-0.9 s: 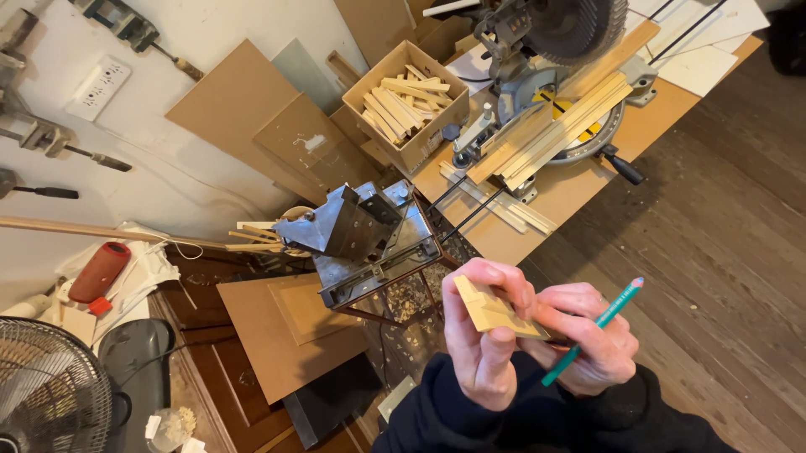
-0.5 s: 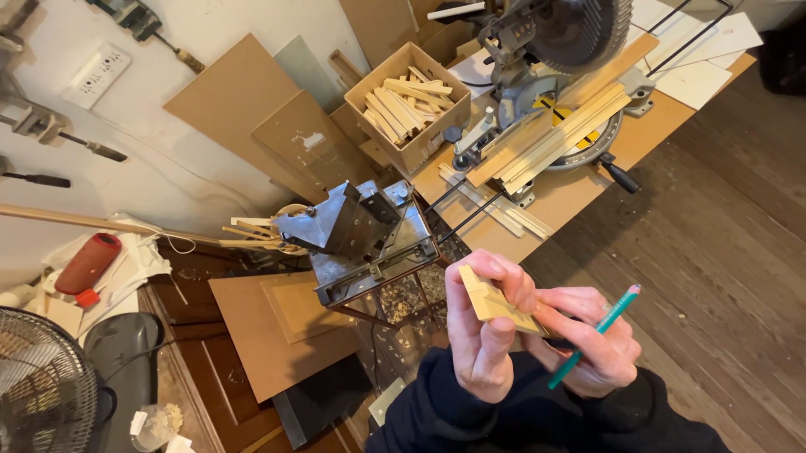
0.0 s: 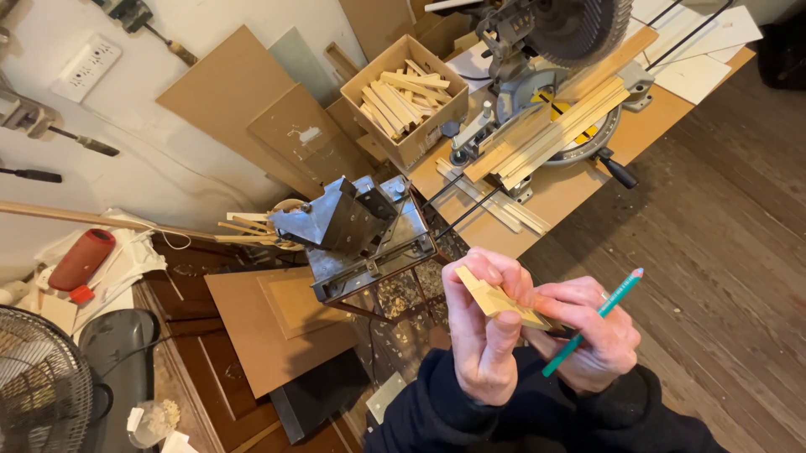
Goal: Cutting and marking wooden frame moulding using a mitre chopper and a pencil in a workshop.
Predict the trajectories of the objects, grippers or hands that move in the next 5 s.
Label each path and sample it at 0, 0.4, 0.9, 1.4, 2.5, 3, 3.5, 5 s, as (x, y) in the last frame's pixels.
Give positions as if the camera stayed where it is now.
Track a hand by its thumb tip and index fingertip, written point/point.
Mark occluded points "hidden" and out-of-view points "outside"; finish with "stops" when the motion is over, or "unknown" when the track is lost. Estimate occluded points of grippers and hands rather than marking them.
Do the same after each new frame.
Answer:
green pencil: (592, 322) (641, 335) (570, 314) (594, 274) (566, 313) (567, 324) (567, 320) (539, 316)
pale wooden moulding with long thin strip: (502, 303) (505, 314) (504, 321) (477, 270) (462, 300) (458, 299) (449, 296) (360, 252)
left hand: (508, 316)/(492, 282) (505, 321)/(489, 288) (516, 332)/(503, 288) (471, 269)/(460, 247) (402, 320)/(414, 274) (422, 315)/(366, 276) (413, 315)/(363, 276) (403, 270)/(400, 229)
right hand: (510, 317)/(543, 298) (544, 358)/(567, 295) (489, 360)/(486, 293) (517, 313)/(530, 257) (519, 334)/(519, 292) (518, 338)/(524, 293) (516, 337)/(519, 292) (513, 295)/(504, 282)

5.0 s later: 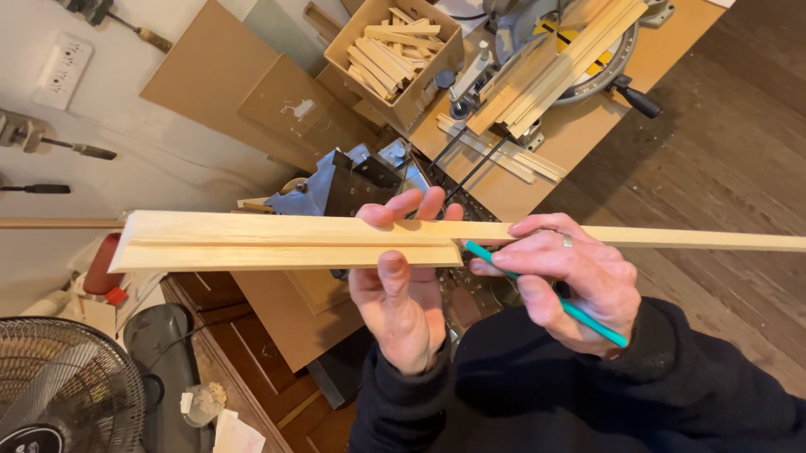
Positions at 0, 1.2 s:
green pencil: (545, 293) (692, 224)
pale wooden moulding with long thin strip: (340, 242) (430, 169)
left hand: (389, 258)/(385, 209) (456, 161)/(459, 136)
right hand: (516, 271)/(504, 259) (663, 231)/(658, 217)

